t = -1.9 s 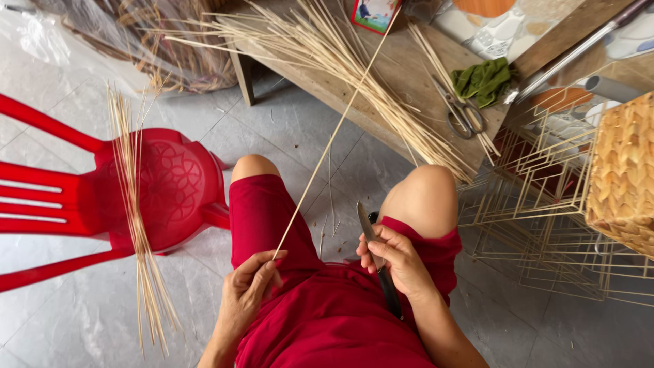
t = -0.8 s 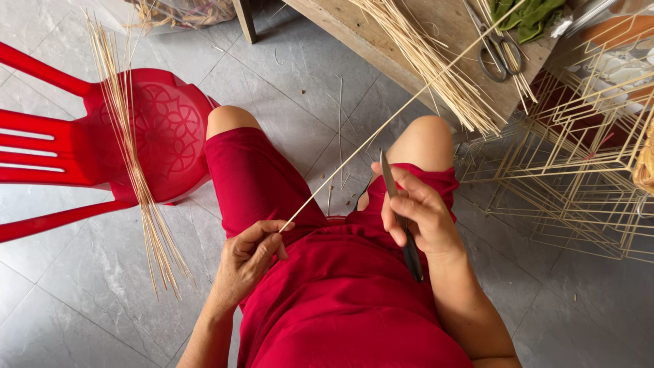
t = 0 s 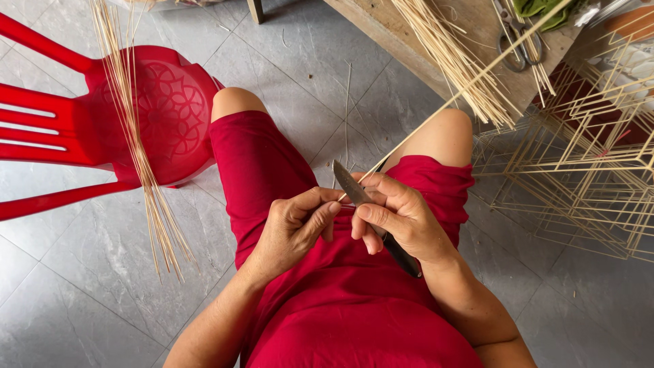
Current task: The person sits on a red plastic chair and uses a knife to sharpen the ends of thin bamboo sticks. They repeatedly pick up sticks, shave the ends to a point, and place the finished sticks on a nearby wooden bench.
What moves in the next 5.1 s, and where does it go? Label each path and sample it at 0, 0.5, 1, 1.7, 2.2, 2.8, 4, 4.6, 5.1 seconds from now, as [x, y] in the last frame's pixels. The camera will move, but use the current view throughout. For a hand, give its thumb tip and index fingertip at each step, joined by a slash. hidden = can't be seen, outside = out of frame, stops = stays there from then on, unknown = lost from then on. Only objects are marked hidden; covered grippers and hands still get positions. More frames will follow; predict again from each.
black-handled knife: [376, 219] [388, 211] [392, 209] [403, 200] [435, 174] [449, 151] [458, 164] [379, 215] [366, 222]
thin bamboo stick: [439, 110] [445, 118] [451, 120] [431, 136] [409, 150] [379, 158] [353, 135] [406, 138] [383, 158]
left hand: [337, 204]/[347, 199] [334, 213]/[348, 211] [334, 212]/[347, 208] [321, 222]/[335, 219] [304, 226]/[318, 224] [288, 227]/[302, 224] [282, 214]/[296, 210] [328, 212]/[336, 202] [329, 212]/[333, 204]
right hand: [365, 207]/[349, 178] [379, 199]/[368, 170] [383, 197]/[374, 172] [398, 186]/[385, 164] [430, 155]/[418, 133] [445, 127]/[435, 105] [467, 130]/[458, 117] [366, 202]/[350, 174] [354, 212]/[335, 191]

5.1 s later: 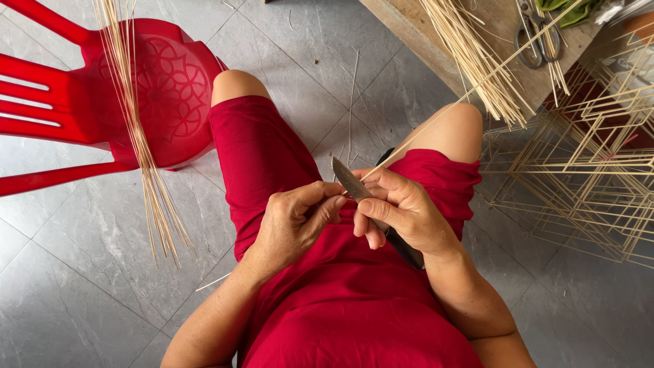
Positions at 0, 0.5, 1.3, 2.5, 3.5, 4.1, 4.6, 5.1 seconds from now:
black-handled knife: [377, 213] [376, 213] [408, 189] [450, 152] [382, 148] [395, 154] [402, 134] [427, 130]
thin bamboo stick: [401, 147] [401, 148] [383, 168] [305, 210] [289, 120] outside [326, 51] [385, 94]
left hand: [341, 200]/[345, 192] [338, 203]/[346, 193] [324, 213]/[331, 204] [270, 235]/[277, 227] [262, 172]/[270, 166] outside [332, 54]/[334, 44] [323, 121]/[324, 101]
right hand: [366, 201]/[348, 178] [365, 200]/[347, 188] [403, 171]/[384, 160] [448, 126]/[431, 115] [371, 121]/[357, 111] [387, 138]/[368, 135] [404, 117]/[382, 76] [435, 111]/[414, 85]

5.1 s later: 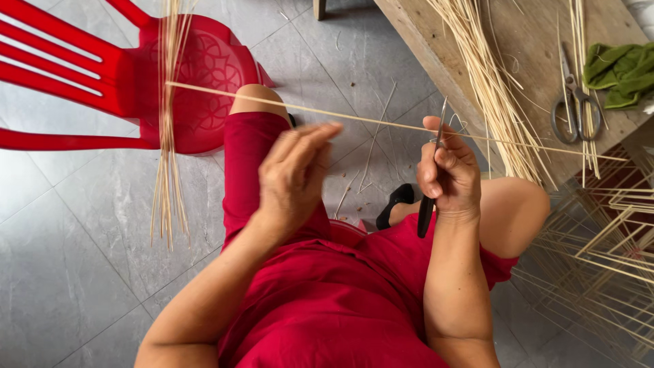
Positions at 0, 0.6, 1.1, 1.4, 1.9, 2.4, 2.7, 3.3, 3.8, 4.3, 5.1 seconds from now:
black-handled knife: [433, 169] [404, 182] [369, 197] [376, 195] [404, 182] [374, 195] [397, 183] [413, 173] [404, 175] [417, 170] [396, 179]
thin bamboo stick: [399, 126] [367, 146] [407, 126] [404, 132] [386, 158] [376, 153] [360, 167] [303, 197] [296, 204] [275, 211] [267, 193]
left hand: [328, 142]/[333, 124] [335, 177]/[341, 173] [339, 184]/[343, 179] [332, 191]/[337, 186] [298, 211]/[304, 205] [331, 187]/[337, 183] [310, 200]/[318, 194] [273, 211]/[281, 205] [283, 211]/[290, 207] [263, 217]/[271, 213] [260, 198]/[269, 197]
right hand: [444, 152]/[429, 122] [403, 167]/[391, 130] [359, 183]/[344, 171] [366, 178]/[353, 167] [398, 161]/[385, 150] [363, 178]/[350, 168] [392, 161]/[379, 150] [411, 149]/[398, 138] [399, 150]/[386, 140] [415, 144]/[403, 133] [395, 146]/[384, 133]

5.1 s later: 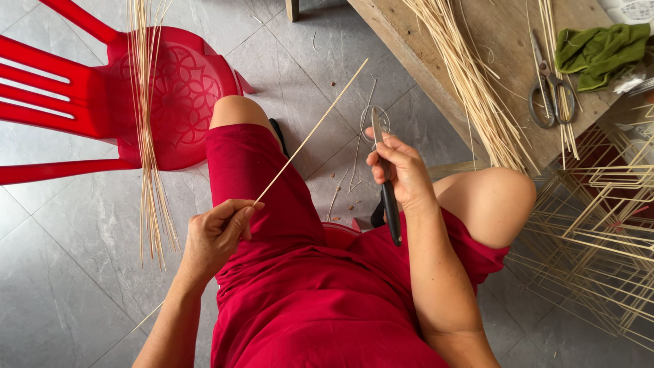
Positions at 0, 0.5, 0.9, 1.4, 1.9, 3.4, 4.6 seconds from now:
black-handled knife: [385, 177] [376, 176] [378, 175] [371, 179] [370, 180] [315, 181] [361, 166]
thin bamboo stick: [256, 201] [274, 186] [283, 182] [286, 182] [291, 181] [325, 186] [298, 177]
left hand: [249, 208]/[258, 206] [264, 195]/[274, 192] [273, 192]/[282, 189] [278, 191]/[287, 187] [282, 190]/[291, 188] [313, 197]/[321, 206] [294, 182]/[303, 181]
right hand: [382, 144]/[370, 132] [376, 139]/[368, 135] [380, 139]/[373, 132] [369, 146]/[361, 139] [368, 150]/[363, 140] [351, 143]/[348, 152] [363, 142]/[354, 136]

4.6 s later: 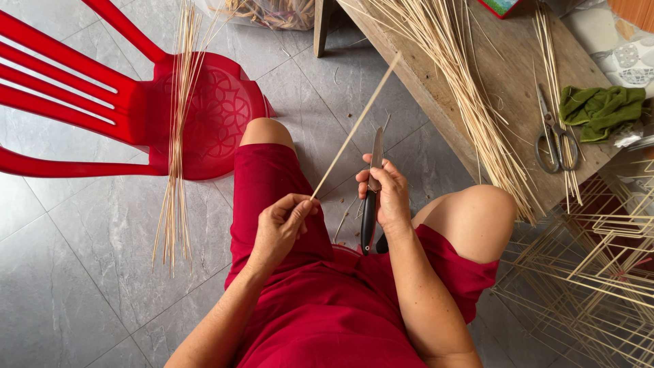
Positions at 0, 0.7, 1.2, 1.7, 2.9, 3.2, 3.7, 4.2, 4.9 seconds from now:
black-handled knife: [372, 191] [366, 196] [364, 200] [362, 202] [360, 205] [360, 205] [359, 205] [359, 203] [377, 201]
left hand: [307, 202]/[316, 201] [295, 197]/[302, 195] [298, 196]/[305, 195] [299, 195]/[305, 193] [297, 193]/[307, 193] [296, 197]/[306, 194] [297, 195]/[306, 195] [298, 197]/[307, 195] [305, 196]/[314, 193]
right hand: [375, 169]/[367, 163] [363, 169]/[354, 172] [357, 176]/[348, 174] [354, 177]/[347, 178] [351, 180]/[343, 181] [351, 180]/[343, 181] [350, 181]/[341, 179] [352, 179]/[345, 180] [374, 175]/[367, 172]

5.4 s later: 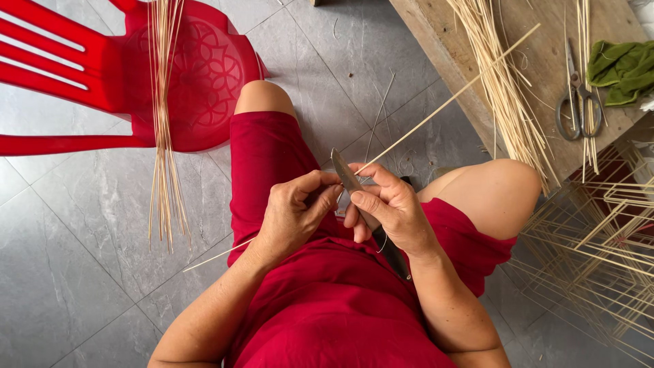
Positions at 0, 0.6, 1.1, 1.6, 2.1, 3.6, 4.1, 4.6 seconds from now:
black-handled knife: [370, 215] [382, 216] [400, 210] [431, 192] [431, 186] [419, 182] [401, 191] [445, 171]
thin bamboo stick: [363, 168] [358, 187] [340, 202] [313, 212] [280, 221] [386, 154] [403, 149] [376, 164]
left hand: [338, 189]/[342, 182] [323, 211]/[329, 203] [312, 221]/[317, 211] [287, 226]/[293, 218] [264, 233]/[270, 225] [354, 178]/[357, 172] [352, 179]/[355, 176] [315, 191]/[320, 188]
right hand: [355, 196]/[344, 172] [374, 194]/[359, 182] [392, 184]/[375, 174] [427, 163]/[409, 153] [426, 153]/[411, 143] [414, 158]/[400, 133] [393, 169]/[380, 155] [451, 142]/[442, 123]

